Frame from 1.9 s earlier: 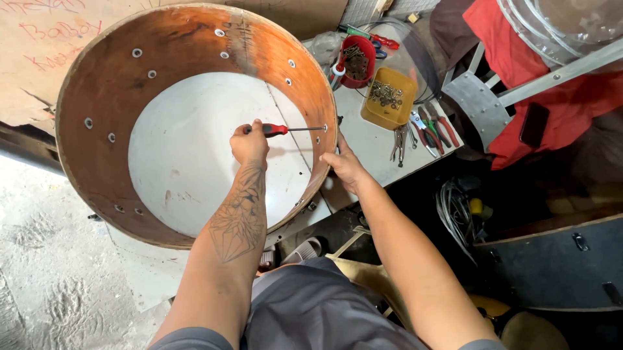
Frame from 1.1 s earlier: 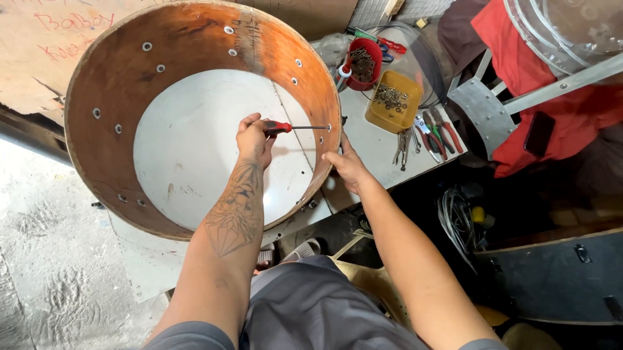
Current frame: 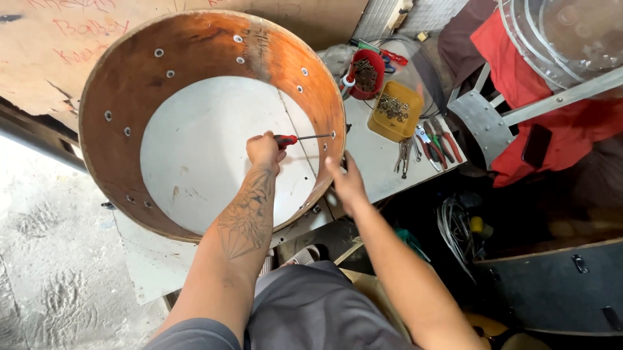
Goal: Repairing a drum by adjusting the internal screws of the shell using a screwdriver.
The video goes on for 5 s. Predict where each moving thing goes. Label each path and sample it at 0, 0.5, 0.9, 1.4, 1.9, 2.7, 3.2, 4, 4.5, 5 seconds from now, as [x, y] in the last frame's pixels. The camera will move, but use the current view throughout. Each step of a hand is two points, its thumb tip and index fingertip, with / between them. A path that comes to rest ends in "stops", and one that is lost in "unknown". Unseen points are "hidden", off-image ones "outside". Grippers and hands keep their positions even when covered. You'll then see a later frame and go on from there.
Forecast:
wooden drum shell: [213, 127] [225, 124] [214, 127] [211, 132] [208, 135] [209, 133] [211, 134] [212, 133] [218, 125] [228, 129]
red and black screwdriver: [293, 140] [267, 105] [277, 117] [290, 143] [291, 145] [293, 146] [293, 148] [289, 145] [278, 110] [277, 127]
left hand: [269, 131]/[261, 135] [228, 95]/[227, 99] [243, 113]/[243, 118] [272, 136]/[260, 136] [273, 140]/[261, 139] [272, 135]/[258, 142] [267, 139]/[258, 145] [267, 137]/[252, 137] [253, 99]/[231, 98] [251, 115]/[236, 114]
right hand: [324, 163]/[344, 151] [335, 152]/[350, 127] [365, 118]/[371, 113] [318, 180]/[343, 152] [319, 182]/[343, 152] [319, 182]/[343, 151] [320, 181]/[342, 150] [317, 181]/[341, 164] [327, 165]/[349, 139] [346, 126]/[355, 98]

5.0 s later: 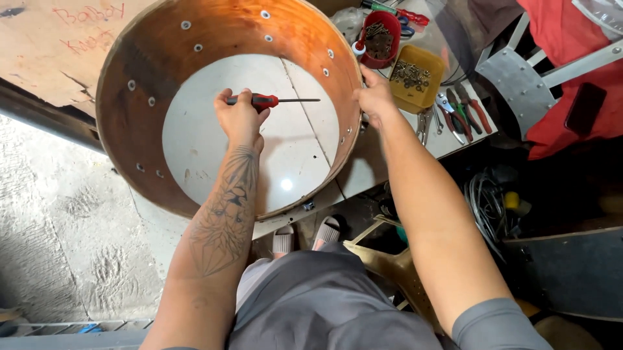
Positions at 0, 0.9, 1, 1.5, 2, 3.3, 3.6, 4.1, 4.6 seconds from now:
wooden drum shell: [230, 107] [211, 112] stops
red and black screwdriver: [274, 101] [292, 116] [292, 116] [293, 116] [294, 123] [294, 118] stops
left hand: [244, 89]/[231, 90] [269, 107]/[256, 112] [269, 107]/[256, 112] [269, 107]/[258, 113] [269, 111]/[270, 127] [262, 106]/[264, 119] [267, 109]/[264, 116] [270, 110]/[264, 112] [275, 109]/[262, 117]
right hand: [352, 95]/[361, 63] [324, 144]/[353, 113] [324, 146]/[352, 113] [324, 148]/[352, 114] [325, 149]/[353, 114] [326, 150]/[353, 115] [326, 151]/[354, 115] [327, 149]/[355, 113] [321, 152]/[360, 111]

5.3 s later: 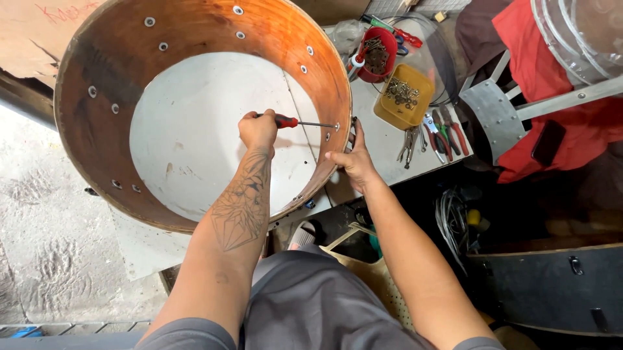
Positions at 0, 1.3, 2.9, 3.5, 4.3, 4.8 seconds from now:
wooden drum shell: [203, 111] [202, 108] [196, 101] stops
red and black screwdriver: [293, 122] [292, 122] [279, 116] [286, 115] [263, 113] [257, 110]
black smartphone: [548, 143] [548, 143] [548, 143] [567, 131] [580, 123] [589, 117]
left hand: [271, 112]/[256, 113] [270, 108]/[256, 111] [253, 106]/[239, 109] [261, 103]/[251, 98] [242, 99]/[227, 98] [235, 100]/[221, 100]
right hand: [325, 155]/[359, 120] [312, 174]/[347, 153] [383, 152]/[392, 150] [537, 147]/[548, 151] unknown

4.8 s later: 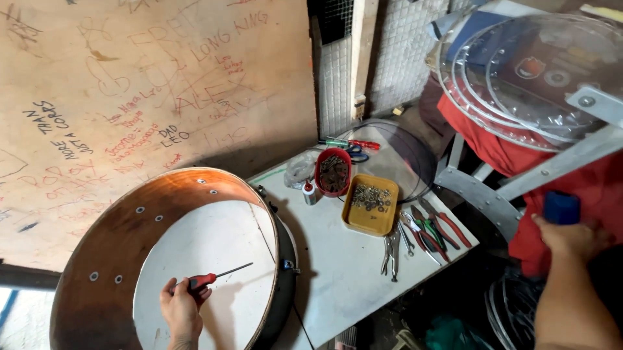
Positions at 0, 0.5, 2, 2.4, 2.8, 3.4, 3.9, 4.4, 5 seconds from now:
wooden drum shell: [170, 272] [170, 272] [182, 290] [183, 289] [182, 287] [183, 287] [182, 288] [184, 287] [180, 291]
red and black screwdriver: [211, 278] [197, 268] [247, 257] stops
black smartphone: [562, 212] [538, 231] stops
left hand: [183, 280]/[177, 280] [167, 280]/[159, 284] [218, 260]/[217, 261] [219, 261]/[219, 262] [214, 261]/[225, 266] [220, 263]/[229, 269] [217, 263]/[230, 274] [226, 264]/[226, 268] [233, 269]/[231, 260]
right hand: [535, 217]/[599, 226] [296, 268]/[315, 250] [276, 285]/[281, 248] [275, 281]/[280, 247] [273, 282]/[281, 248] [270, 283]/[277, 251] [271, 281]/[279, 250] [270, 284]/[277, 253] [261, 280]/[291, 262]

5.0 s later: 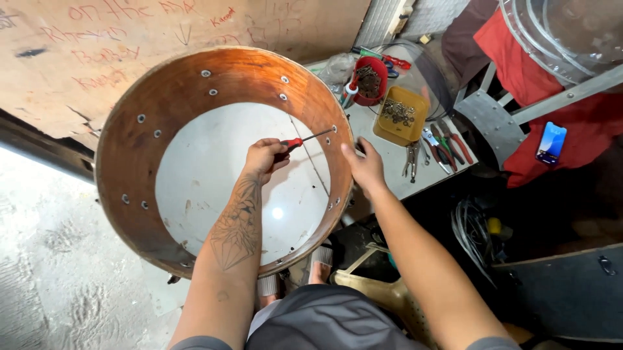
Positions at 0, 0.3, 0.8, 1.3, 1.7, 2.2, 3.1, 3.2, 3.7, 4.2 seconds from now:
wooden drum shell: [225, 163] [228, 165] [221, 149] [226, 148] [226, 147] [226, 148] [227, 149] [224, 147] stops
red and black screwdriver: [298, 142] [280, 136] [286, 147] [295, 139] [298, 143] [300, 145] [302, 147] [301, 149] [301, 148] [281, 139]
left hand: [286, 147]/[278, 142] [271, 144]/[264, 142] [265, 141]/[256, 140] [273, 138]/[268, 137] [276, 143]/[271, 143] [275, 142]/[276, 147] [280, 145]/[274, 142] [281, 146]/[274, 147] [286, 148]/[280, 147] [272, 137]/[259, 135]
right hand: [342, 147]/[359, 141] [325, 217]/[347, 205] [337, 166]/[356, 147] [339, 164]/[346, 138] [341, 164]/[345, 139] [340, 165]/[345, 140] [339, 165]/[343, 141] [338, 165]/[343, 141] [338, 166]/[342, 141] [328, 193]/[349, 172]

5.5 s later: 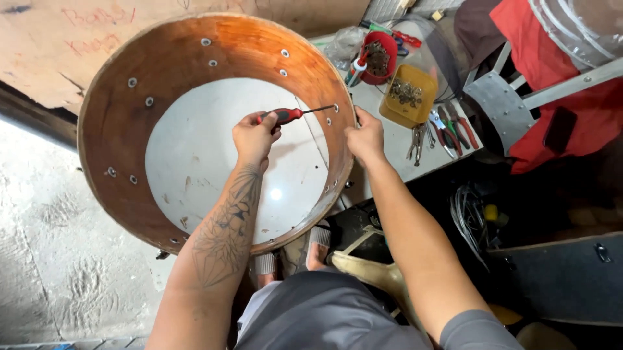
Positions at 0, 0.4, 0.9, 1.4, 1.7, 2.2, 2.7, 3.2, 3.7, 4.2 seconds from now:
left hand: [275, 116]/[267, 118] [273, 119]/[267, 121] [274, 117]/[270, 121] [273, 121]/[271, 126] [275, 122]/[273, 127] [279, 123]/[276, 127] [281, 122]/[277, 126] [267, 120]/[275, 135] [268, 115]/[275, 132] [272, 118]/[275, 127]
right hand: [348, 133]/[349, 108] [344, 127]/[344, 102] [343, 132]/[346, 99] [341, 132]/[345, 99] stops

